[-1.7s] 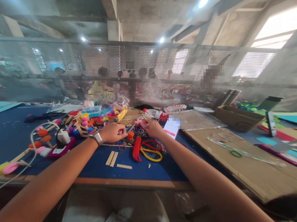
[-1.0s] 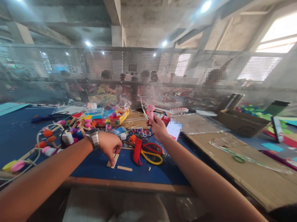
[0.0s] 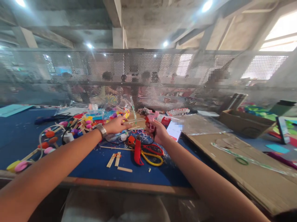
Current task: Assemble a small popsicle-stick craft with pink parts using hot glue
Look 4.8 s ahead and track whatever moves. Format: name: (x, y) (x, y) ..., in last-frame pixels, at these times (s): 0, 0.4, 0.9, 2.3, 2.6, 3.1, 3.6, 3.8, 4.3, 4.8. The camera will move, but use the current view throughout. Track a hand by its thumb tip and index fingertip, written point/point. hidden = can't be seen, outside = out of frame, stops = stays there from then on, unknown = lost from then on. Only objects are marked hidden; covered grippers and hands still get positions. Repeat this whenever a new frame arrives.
pink hot glue gun: (152, 120) (157, 117) (155, 118) (151, 126) (149, 127) (149, 125) stops
pair of short popsicle sticks: (111, 160) (111, 160) (111, 160) (118, 147) (121, 131) (116, 136) (124, 133) (127, 132) (134, 129) (129, 130)
short popsicle stick: (117, 160) (117, 160) (117, 160) (117, 160) (117, 160) (117, 160) (127, 154) (132, 151) (143, 128) (138, 130)
left hand: (134, 128)/(129, 124) (134, 122)/(127, 127) (115, 162)/(117, 153) (121, 146)/(121, 142) (126, 136)/(127, 130) (120, 140)/(121, 141) (120, 156)/(121, 156) (123, 153)/(124, 153) (140, 133)/(137, 131) (136, 133)/(132, 130)
right hand: (148, 121)/(150, 121) (155, 124)/(157, 120) (150, 124)/(152, 121) (140, 132)/(145, 131) (139, 135)/(140, 131) (139, 130)/(145, 134) (138, 130)/(141, 129) (139, 129)/(142, 128) (139, 130)/(143, 127) (139, 130)/(144, 127)

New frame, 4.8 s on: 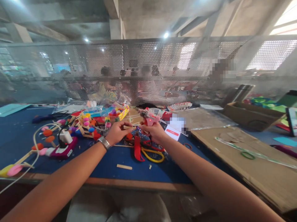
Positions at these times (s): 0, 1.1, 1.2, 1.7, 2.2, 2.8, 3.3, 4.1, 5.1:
left hand: (135, 130)/(132, 127) (136, 134)/(135, 129) (137, 134)/(135, 129) (136, 132)/(132, 130) (134, 127)/(132, 129) (136, 129)/(134, 132) stops
right hand: (138, 127)/(143, 124) (137, 130)/(141, 127) (137, 130)/(141, 127) (136, 130)/(141, 128) (140, 128)/(144, 124) (138, 131)/(142, 127) (137, 133)/(140, 129) (139, 128)/(143, 127) (139, 126)/(143, 126)

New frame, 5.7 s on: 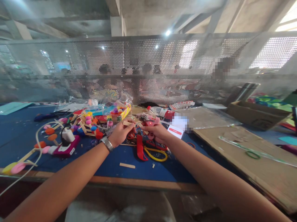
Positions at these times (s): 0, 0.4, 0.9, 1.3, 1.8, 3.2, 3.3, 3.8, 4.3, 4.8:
pair of short popsicle sticks: (128, 123) (132, 124) (132, 126) (134, 128) (134, 127) (138, 128) (138, 127) (138, 128) (138, 127) (136, 124)
left hand: (136, 123)/(135, 125) (140, 127)/(138, 130) (140, 129)/(133, 128) (142, 132)/(134, 131) (138, 128)/(136, 134) (139, 131)/(136, 129) (139, 131)/(136, 129) (139, 132)/(137, 129) (138, 130)/(137, 128) (137, 128)/(135, 126)

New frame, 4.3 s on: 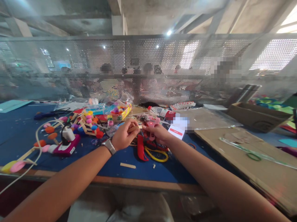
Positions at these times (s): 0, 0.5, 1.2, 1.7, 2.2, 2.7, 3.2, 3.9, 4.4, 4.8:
pair of short popsicle sticks: (139, 127) (137, 124) (139, 127) (139, 127) (139, 129) (139, 129) (139, 129) (139, 127) (135, 123) (134, 121)
right hand: (141, 128)/(144, 129) (145, 126)/(146, 125) (142, 130)/(143, 127) (142, 131)/(144, 129) (140, 134)/(144, 130) (141, 130)/(142, 126) (141, 131)/(142, 128) (142, 125)/(144, 124) (143, 119)/(144, 126) (146, 124)/(146, 115)

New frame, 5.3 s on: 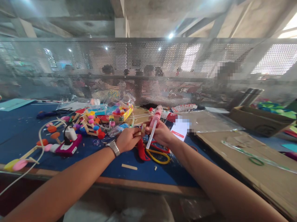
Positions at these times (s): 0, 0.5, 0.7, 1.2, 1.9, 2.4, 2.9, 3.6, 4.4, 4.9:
pink hot glue gun: (156, 117) (164, 118) (163, 118) (162, 119) (164, 119) (160, 119) (159, 120) (163, 119) (162, 122) (158, 123)
left hand: (144, 135)/(144, 138) (144, 135)/(143, 136) (143, 132)/(139, 138) (143, 133)/(144, 128) (142, 131)/(142, 131) (143, 133)/(142, 130) (145, 136)/(143, 133) (143, 132)/(141, 129) (145, 132)/(144, 132) (145, 132)/(142, 135)
right hand: (145, 129)/(149, 123) (149, 123)/(153, 119) (148, 125)/(153, 119) (147, 125)/(151, 120) (148, 130)/(151, 121) (148, 133)/(149, 123) (147, 134)/(147, 125) (147, 127)/(151, 120) (148, 126)/(149, 121) (145, 132)/(146, 124)

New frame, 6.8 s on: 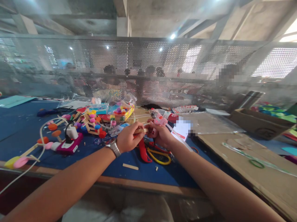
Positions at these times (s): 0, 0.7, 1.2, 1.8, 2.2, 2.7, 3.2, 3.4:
pink hot glue gun: (160, 120) (159, 120) (158, 120) (156, 123) stops
pair of short popsicle sticks: (143, 129) (141, 128) (136, 122) (129, 117) stops
left hand: (144, 133)/(143, 130) (144, 131)/(143, 130) (141, 130)/(139, 127) (133, 121)/(132, 121) stops
right hand: (149, 123)/(148, 123) (155, 115)/(149, 120) (151, 119)/(152, 126) (148, 126)/(150, 133) (147, 126)/(149, 134) (146, 128)/(150, 135) stops

